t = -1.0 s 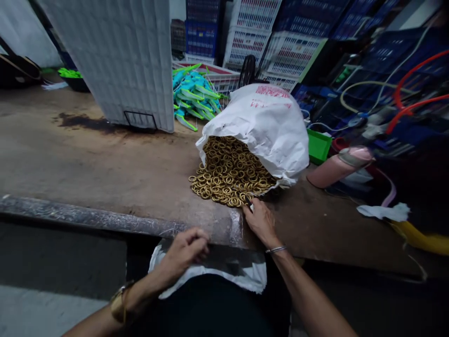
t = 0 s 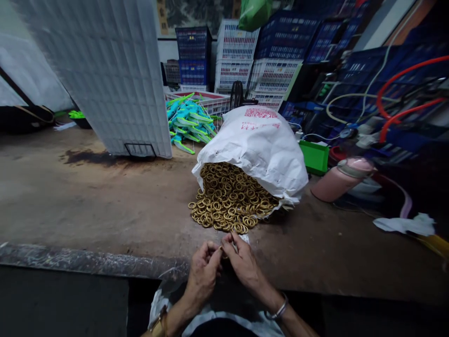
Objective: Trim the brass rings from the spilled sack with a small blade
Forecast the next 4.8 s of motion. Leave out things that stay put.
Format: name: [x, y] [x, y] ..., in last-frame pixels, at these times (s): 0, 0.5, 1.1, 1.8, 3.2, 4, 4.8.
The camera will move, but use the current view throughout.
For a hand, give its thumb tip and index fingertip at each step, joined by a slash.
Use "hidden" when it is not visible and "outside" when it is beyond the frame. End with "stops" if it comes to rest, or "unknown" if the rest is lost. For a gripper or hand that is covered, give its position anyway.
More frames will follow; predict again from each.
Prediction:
small trimming blade: [234, 246] [237, 237] [232, 244] [223, 257] [235, 243] [238, 236] [226, 254]
left hand: [224, 248]/[221, 254] [218, 250]/[219, 248] [218, 251]/[217, 258] [216, 254]/[215, 262] [222, 238]/[221, 236] [224, 243]/[225, 249] [215, 246]/[216, 254]
right hand: [224, 242]/[224, 247] [222, 238]/[226, 245] [224, 240]/[221, 247] [230, 262]/[219, 257] [226, 237]/[227, 246] [224, 236]/[227, 248] [226, 257]/[221, 258]

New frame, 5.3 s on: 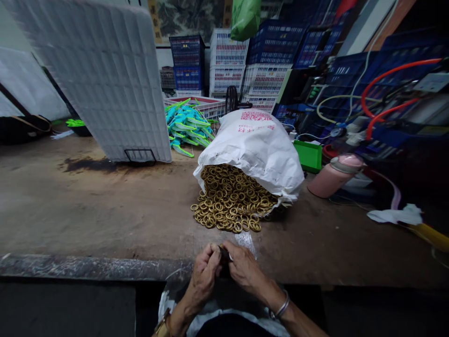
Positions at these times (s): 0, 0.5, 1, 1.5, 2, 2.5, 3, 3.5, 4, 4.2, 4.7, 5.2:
small trimming blade: [227, 256] [227, 256] [240, 226] [244, 226] [238, 235] [235, 239] [229, 249] [239, 235] [222, 241] [226, 241] [230, 240] [235, 239]
brass ring: hidden hidden hidden [240, 227] [222, 239] [223, 241] [222, 244] [222, 245] hidden hidden hidden hidden
bunch of brass rings: hidden hidden [214, 267] [213, 267] hidden hidden hidden hidden [199, 264] [202, 265] hidden hidden
left hand: [220, 248]/[219, 259] [220, 250]/[220, 263] [217, 248]/[219, 261] [220, 245]/[219, 252] [223, 239]/[225, 247] [226, 242]/[225, 253] [225, 242]/[222, 250] [220, 248]/[222, 259] [204, 243]/[207, 243] [207, 243]/[206, 249] [222, 247]/[222, 257] [218, 246]/[218, 257]
right hand: [233, 263]/[222, 259] [235, 266]/[223, 259] [243, 231]/[239, 223] [240, 226]/[239, 226] [225, 238]/[226, 241] [225, 236]/[226, 244] [237, 257]/[225, 249] [245, 243]/[237, 237] [227, 247]/[223, 242] [229, 246]/[224, 242] [221, 240]/[222, 248] [226, 238]/[225, 249]

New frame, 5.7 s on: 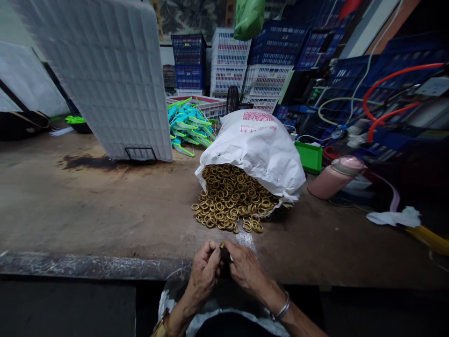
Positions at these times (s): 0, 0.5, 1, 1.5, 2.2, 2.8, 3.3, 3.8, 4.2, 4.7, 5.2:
small trimming blade: [228, 256] [236, 223] [241, 226] [237, 235] [232, 242] [242, 245] [235, 254] [239, 239] [237, 227] [242, 241] [242, 237]
brass ring: hidden hidden [232, 233] [225, 238] [225, 245] [231, 250] [232, 247] [240, 260] hidden hidden hidden
brass ring: hidden hidden hidden hidden hidden [239, 231] [239, 231] [239, 231] [238, 233] [232, 248] [231, 249]
bunch of brass rings: hidden [212, 272] [212, 268] [207, 263] hidden hidden hidden hidden [216, 272] hidden hidden
left hand: [221, 246]/[219, 256] [217, 244]/[219, 253] [218, 245]/[216, 251] [214, 241]/[213, 243] [227, 242]/[225, 249] [234, 249]/[228, 260] [234, 247]/[228, 257] [236, 258]/[234, 267] [222, 250]/[223, 249] [227, 249]/[225, 246] [232, 252]/[229, 259]
right hand: [234, 262]/[223, 256] [235, 224]/[235, 222] [243, 230]/[239, 228] [234, 236]/[232, 233] [230, 244]/[228, 244] [232, 244]/[234, 250] [243, 264]/[231, 256] [247, 246]/[240, 240] [238, 230]/[239, 228] [234, 241]/[235, 245] [228, 241]/[230, 249]

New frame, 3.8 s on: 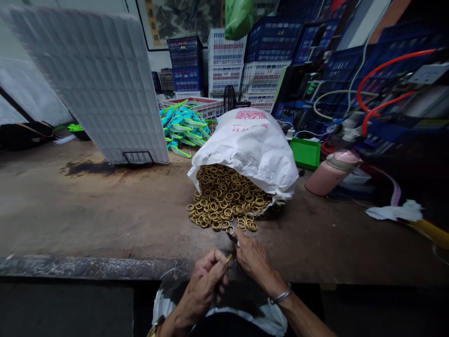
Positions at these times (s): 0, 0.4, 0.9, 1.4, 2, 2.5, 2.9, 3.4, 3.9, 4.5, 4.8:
small trimming blade: [233, 239] [231, 226] [234, 240] [233, 236] [230, 246] [224, 249] [227, 224] [234, 232] [233, 239] [234, 243] [224, 253]
brass ring: [231, 230] [229, 232] [218, 247] [216, 248] [216, 248] [214, 252] [211, 258] hidden hidden hidden hidden
brass ring: hidden hidden hidden hidden hidden hidden hidden [225, 237] [219, 247] [220, 247] [215, 250]
left hand: [225, 256]/[224, 266] [213, 249]/[214, 248] [217, 248]/[216, 246] [221, 251]/[219, 258] [215, 245]/[214, 256] [215, 248]/[216, 260] [210, 248]/[211, 256] [213, 245]/[211, 254] [220, 250]/[220, 256] [218, 249]/[216, 256] [215, 247]/[214, 256]
right hand: [241, 245]/[234, 239] [232, 230]/[233, 227] [225, 241]/[227, 244] [219, 240]/[221, 248] [227, 248]/[222, 249] [236, 255]/[227, 247] [229, 226]/[230, 223] [231, 232]/[229, 234] [221, 243]/[222, 248] [226, 241]/[225, 250] [232, 261]/[221, 254]

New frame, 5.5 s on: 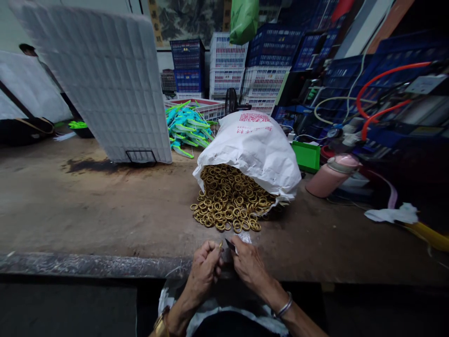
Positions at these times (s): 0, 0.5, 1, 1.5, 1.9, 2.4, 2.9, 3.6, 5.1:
small trimming blade: [231, 246] [236, 238] [237, 223] [230, 236] [233, 243] [232, 239] [233, 237] [225, 254] [254, 226]
brass ring: [221, 246] [229, 258] hidden hidden hidden hidden hidden hidden hidden
brass ring: hidden hidden [236, 229] [225, 239] [219, 246] [220, 245] [220, 247] [218, 249] hidden
bunch of brass rings: hidden hidden [210, 268] [208, 260] [207, 254] [207, 256] [206, 257] [204, 259] [210, 272]
left hand: [222, 246]/[219, 257] [226, 255]/[225, 264] [215, 245]/[218, 246] [220, 242]/[220, 246] [219, 243]/[219, 252] [221, 246]/[221, 255] [219, 246]/[218, 256] [217, 248]/[215, 259] [218, 251]/[216, 256]
right hand: [240, 255]/[230, 250] [245, 246]/[237, 241] [242, 229]/[238, 225] [234, 241]/[227, 235] [221, 240]/[223, 246] [220, 241]/[224, 248] [221, 241]/[221, 250] [231, 261]/[220, 258] [253, 228]/[255, 222]

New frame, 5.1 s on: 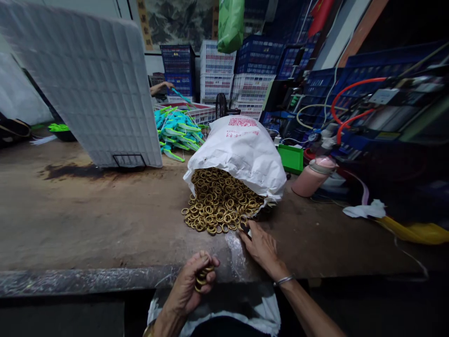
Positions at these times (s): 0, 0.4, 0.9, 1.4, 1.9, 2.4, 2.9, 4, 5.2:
small trimming blade: [245, 228] [238, 236] [232, 235] [228, 240] [228, 239] [225, 247] [229, 243] [229, 250] [223, 244]
bunch of brass rings: [202, 278] [203, 279] [204, 260] [201, 257] [198, 260] [197, 262] [198, 263] [205, 273] [190, 274]
left hand: [210, 255]/[208, 261] [211, 252]/[209, 258] [216, 252]/[223, 249] [216, 249]/[216, 254] [215, 251]/[215, 260] [214, 251]/[213, 261] [215, 251]/[216, 260] [212, 246]/[212, 255] [194, 246]/[195, 256]
right hand: [244, 230]/[246, 224] [238, 238]/[235, 237] [219, 241]/[220, 241] [215, 241]/[220, 251] [216, 240]/[220, 253] [210, 246]/[215, 256] [215, 242]/[218, 255] [219, 246]/[220, 256] [222, 246]/[221, 244]

